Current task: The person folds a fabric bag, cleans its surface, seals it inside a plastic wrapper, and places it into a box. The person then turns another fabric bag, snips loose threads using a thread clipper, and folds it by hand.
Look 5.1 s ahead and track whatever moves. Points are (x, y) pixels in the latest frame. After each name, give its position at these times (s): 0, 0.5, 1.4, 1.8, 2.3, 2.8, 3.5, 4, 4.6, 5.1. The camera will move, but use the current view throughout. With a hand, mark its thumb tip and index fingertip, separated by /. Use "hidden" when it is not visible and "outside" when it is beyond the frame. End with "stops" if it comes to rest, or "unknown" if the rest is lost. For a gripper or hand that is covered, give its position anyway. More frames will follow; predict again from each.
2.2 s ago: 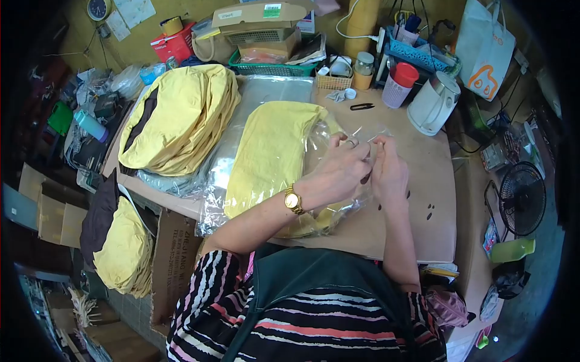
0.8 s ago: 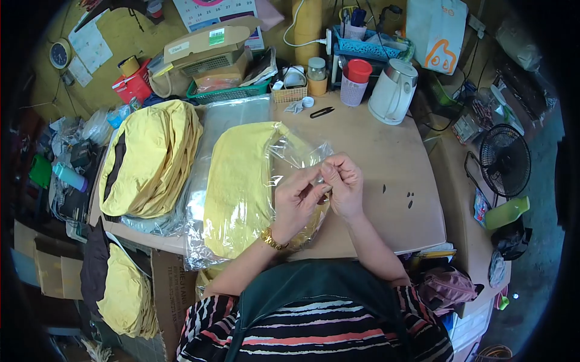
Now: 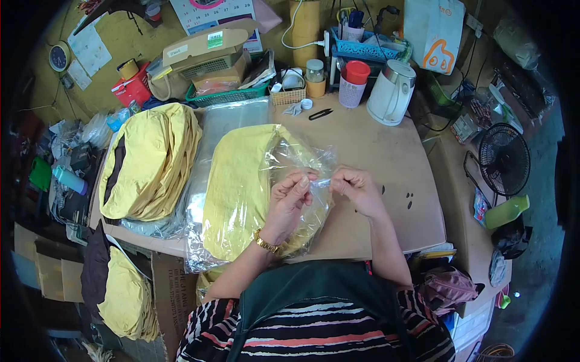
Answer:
yellow fabric bag: (243, 187) (242, 189) (243, 190) (243, 190) (252, 185) (335, 178) (344, 177) (345, 182) stops
clear plastic wrapper: (267, 187) (265, 189) (265, 189) (265, 190) (293, 180) (290, 173) (294, 187) (288, 188) (294, 193) (299, 185)
left hand: (304, 180)/(313, 177) (314, 179)/(315, 179) (316, 192)/(311, 177) (325, 198)/(328, 192) (324, 71)/(322, 77) (177, 148)/(183, 145) (199, 161)/(199, 166) (237, 192)/(235, 192) (254, 185)/(241, 158) (263, 179)/(252, 163)
right hand: (331, 185)/(330, 187) (322, 195)/(320, 193) (324, 192)/(326, 189) (332, 183)/(328, 188) (345, 170)/(340, 170) (384, 183)/(384, 160) (335, 152)/(341, 134) unknown

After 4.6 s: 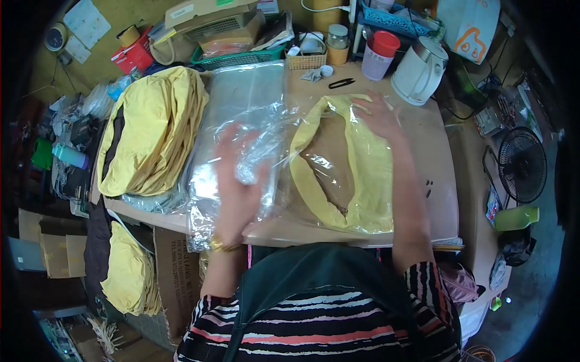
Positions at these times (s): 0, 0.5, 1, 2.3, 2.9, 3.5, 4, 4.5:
yellow fabric bag: (364, 165) (361, 163) (365, 158) (220, 264) (205, 266) stops
clear plastic wrapper: (308, 167) (316, 160) (303, 170) (216, 275) (204, 272) stops
yellow fabric bag with dark lining: (143, 125) (143, 125) (143, 125) (143, 125) (143, 125) (132, 130) (274, 174) (284, 172)
black thread clipper: (342, 83) (342, 83) (342, 83) (342, 83) (342, 83) (338, 101) (407, 134) (362, 148)
left hand: (268, 164)/(253, 131) (275, 151)/(264, 133) (247, 162)/(214, 139) (210, 303)/(204, 315) (152, 247)/(147, 245) (131, 153)/(129, 141) (219, 195)/(219, 192) (297, 183)/(292, 180)
right hand: (352, 114)/(354, 103) (335, 125)/(338, 108) (398, 169)/(404, 151) (195, 289)/(188, 284) (354, 135)/(353, 124) (335, 112)/(341, 106) (408, 125)/(400, 127) (335, 150)/(333, 161)

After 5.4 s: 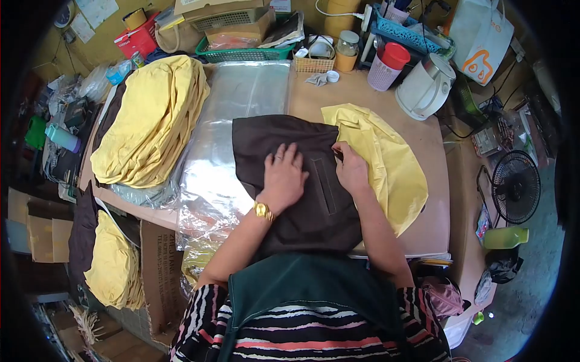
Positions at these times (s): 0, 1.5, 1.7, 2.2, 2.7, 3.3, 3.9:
black thread clipper: (338, 154) (337, 155) (331, 149) (320, 138) (316, 159) (312, 163) (299, 153)
left hand: (302, 168)/(305, 156) (277, 127)/(255, 111) (244, 127)/(222, 115) (232, 137)/(219, 114) (267, 142)/(277, 142) (252, 139)/(271, 147) (274, 144)/(283, 160)
right hand: (338, 158)/(338, 147) (328, 156)/(336, 146) (320, 152)/(323, 144) (298, 144)/(303, 143) (294, 163)/(306, 156) (321, 173)/(322, 149) (307, 159)/(315, 165)

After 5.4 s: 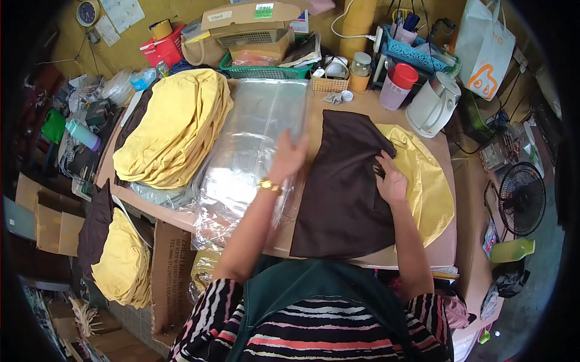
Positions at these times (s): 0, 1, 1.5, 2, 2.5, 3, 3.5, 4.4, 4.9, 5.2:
yellow fabric bag with dark lining: (372, 186) (380, 181) (377, 178) (374, 177) (375, 171) (376, 174) (373, 176) (362, 187) (368, 188) (373, 203)
black thread clipper: (379, 169) (362, 170) (350, 181) (354, 177) (370, 177) (315, 201) (302, 204) (347, 219) (380, 158) (389, 167)
left hand: (306, 138)/(289, 131) (295, 201)/(288, 202) (266, 179)/(264, 185) (313, 205)/(314, 207) (285, 188)/(295, 189) (289, 186)/(298, 192) (288, 188)/(299, 194) outside/(106, 357) (350, 169)/(345, 149) (367, 169)/(367, 172)
right hand: (379, 172)/(379, 158) (348, 160)/(352, 166) (338, 171)/(344, 173) (343, 163)/(347, 170) (362, 169)/(369, 168) (323, 203)/(324, 190) (317, 205)/(321, 201) (347, 218)/(350, 202) (372, 159)/(379, 157) (375, 169)/(380, 167)

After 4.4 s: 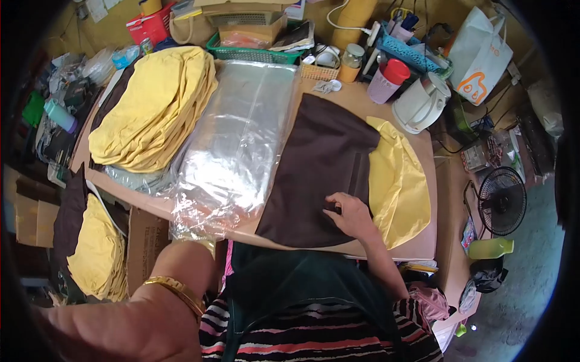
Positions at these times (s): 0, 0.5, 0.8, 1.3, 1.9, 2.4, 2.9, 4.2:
yellow fabric bag with dark lining: (349, 176) (353, 178) (360, 193) (361, 200) (362, 204) (358, 201) (330, 200) (271, 152)
black thread clipper: (335, 208) (366, 150) (377, 159) (381, 171) (379, 169) (371, 121) stops
right hand: (332, 208)/(336, 192) (358, 150)/(365, 149) (364, 159)/(368, 158) (369, 177)/(375, 167) (371, 177)/(376, 166) (368, 125)/(369, 117) (321, 129)/(318, 128) (323, 207)/(325, 189)

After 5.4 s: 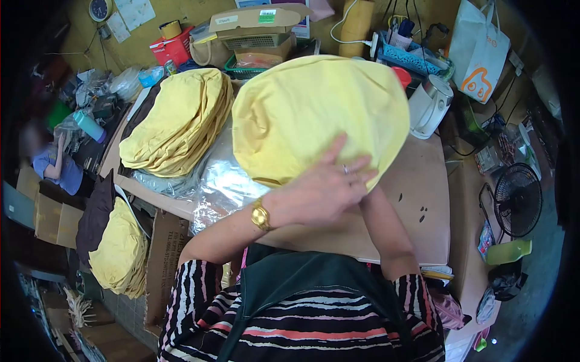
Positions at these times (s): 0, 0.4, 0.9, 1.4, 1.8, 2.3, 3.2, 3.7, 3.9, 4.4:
yellow fabric bag with dark lining: (319, 122) (315, 128) (327, 125) (298, 167) (293, 168) (298, 218) (313, 170) (314, 172) (319, 175) (340, 170)
left hand: (354, 195)/(355, 189) (347, 218)/(352, 212) (304, 147)/(294, 122) (276, 195)/(253, 185) (279, 196)/(279, 193) (222, 231)/(242, 197) (311, 207)/(316, 191) (334, 171)/(334, 164) (329, 214)/(334, 205) (298, 212)/(291, 210)
right hand: (318, 152)/(319, 140) (312, 136)/(311, 128) (335, 141)/(339, 141) (343, 165)/(347, 167) (316, 171)/(317, 169) (368, 228)/(349, 222) (320, 217)/(321, 205) (307, 226)/(310, 200) (323, 226)/(326, 205) (319, 218)/(323, 213)

